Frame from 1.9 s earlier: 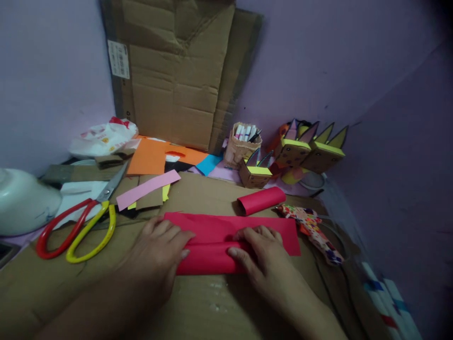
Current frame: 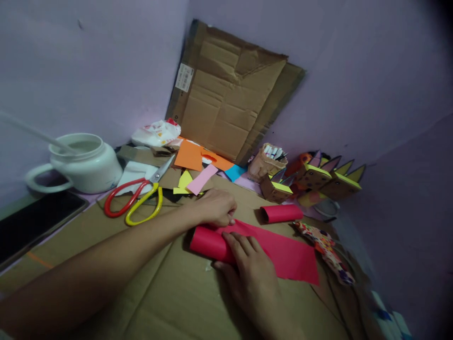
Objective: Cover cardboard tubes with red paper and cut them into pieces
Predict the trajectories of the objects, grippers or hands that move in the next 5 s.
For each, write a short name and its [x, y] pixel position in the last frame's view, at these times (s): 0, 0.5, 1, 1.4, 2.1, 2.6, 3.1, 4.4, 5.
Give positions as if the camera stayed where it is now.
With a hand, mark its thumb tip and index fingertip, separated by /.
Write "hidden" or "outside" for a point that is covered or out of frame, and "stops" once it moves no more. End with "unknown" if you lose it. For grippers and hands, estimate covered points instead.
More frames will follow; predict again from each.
cardboard tube with red paper wrapping: [224, 246] [225, 247] [224, 251] [225, 248] [231, 246] [235, 247] [256, 287] outside [314, 339]
left hand: [233, 222]/[227, 219] [236, 219]/[233, 217] [240, 223]/[233, 223] [240, 223]/[234, 223] [246, 214]/[242, 210] [207, 253]/[217, 228] [207, 280]/[233, 268] unknown
right hand: [220, 258]/[221, 234] [218, 261]/[223, 232] [218, 265]/[223, 242] [221, 261]/[227, 238] [224, 267]/[237, 228] [291, 321]/[267, 296] [301, 309]/[290, 271] outside/[333, 298] [374, 334]/[355, 267]

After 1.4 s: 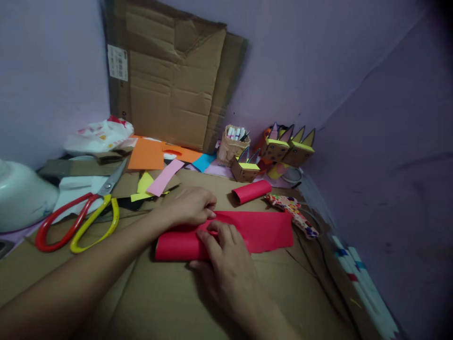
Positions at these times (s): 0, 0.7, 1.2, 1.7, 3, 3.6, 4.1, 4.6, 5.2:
cardboard tube with red paper wrapping: [198, 244] [201, 241] [207, 239] [217, 279] [272, 337] [259, 322] [207, 266] [240, 315] [214, 275]
left hand: [211, 214]/[205, 216] [212, 204]/[211, 200] [178, 255]/[185, 227] [172, 287]/[191, 269] unknown
right hand: [193, 258]/[197, 233] [195, 265]/[204, 220] [255, 299]/[238, 279] [253, 290]/[248, 252] outside/[279, 271] [310, 295]/[298, 232] [234, 293]/[221, 246] [299, 294]/[256, 251] [238, 255]/[240, 238]

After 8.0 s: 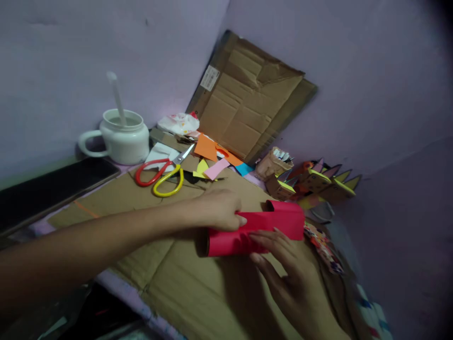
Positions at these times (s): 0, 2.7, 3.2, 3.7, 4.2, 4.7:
cardboard tube with red paper wrapping: [244, 238] [245, 262] [244, 258] [242, 266] [242, 267] [244, 258]
left hand: [241, 222]/[230, 226] [237, 215]/[234, 215] stops

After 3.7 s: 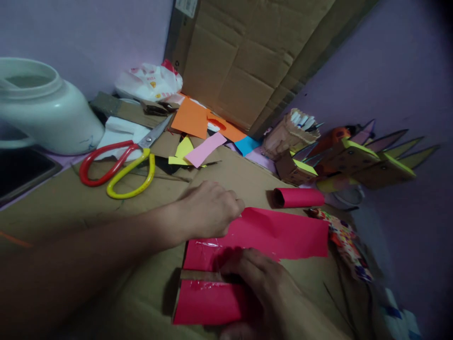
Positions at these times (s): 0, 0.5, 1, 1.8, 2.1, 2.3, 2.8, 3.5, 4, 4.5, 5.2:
cardboard tube with red paper wrapping: [232, 285] [231, 289] [232, 286] [232, 287] [232, 284] [233, 282] [232, 278] [232, 276] [232, 283] [233, 278] [235, 255]
right hand: [211, 332]/[214, 275] [219, 334]/[213, 287] [215, 314]/[217, 282] [226, 328]/[232, 308] [225, 314]/[239, 301] [224, 306]/[237, 293] [233, 291]/[231, 273] [228, 286]/[233, 275] [223, 308]/[230, 305] [225, 298]/[227, 279] [242, 256]/[230, 255]

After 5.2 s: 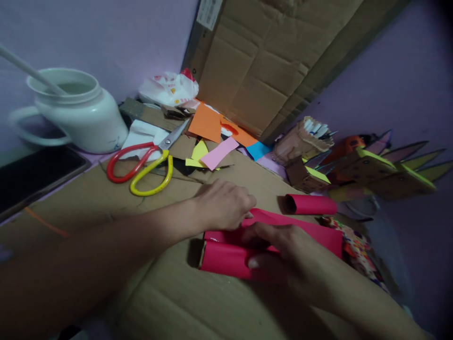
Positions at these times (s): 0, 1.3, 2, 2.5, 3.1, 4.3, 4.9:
cardboard tube with red paper wrapping: [248, 257] [275, 262] [300, 275] [290, 273] [278, 275] [242, 268] [226, 266]
left hand: [248, 214]/[242, 210] [265, 229]/[261, 217] [237, 261]/[252, 239] [239, 268]/[256, 246] [237, 262]/[249, 243] [233, 208]/[232, 208] [211, 263]/[210, 237]
right hand: [256, 258]/[244, 256] [244, 235]/[238, 233] [275, 289]/[287, 241] [262, 277]/[267, 248] [250, 282]/[262, 242] [231, 267]/[241, 238] [241, 262]/[244, 242]

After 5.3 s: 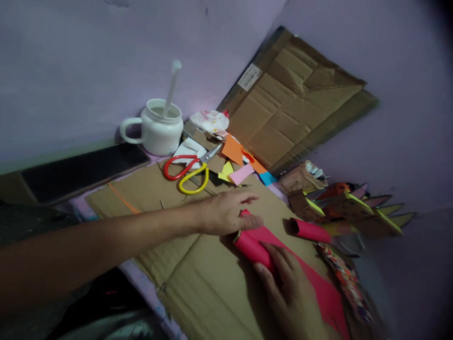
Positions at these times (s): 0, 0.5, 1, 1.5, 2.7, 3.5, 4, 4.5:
cardboard tube with red paper wrapping: [263, 255] [282, 262] [289, 267] [292, 271] [277, 279] [282, 277] [297, 293] outside
left hand: [262, 229]/[261, 204] [252, 194]/[251, 185] [260, 208]/[253, 192] [267, 216]/[261, 196] [249, 275]/[268, 250] [273, 285]/[263, 268] [255, 271]/[259, 253] unknown
right hand: [258, 261]/[259, 245] [360, 300]/[324, 267] [332, 296]/[304, 258] [336, 297]/[308, 259] [300, 310]/[300, 281] [269, 285]/[275, 255] [299, 323]/[317, 300] outside/[346, 287]

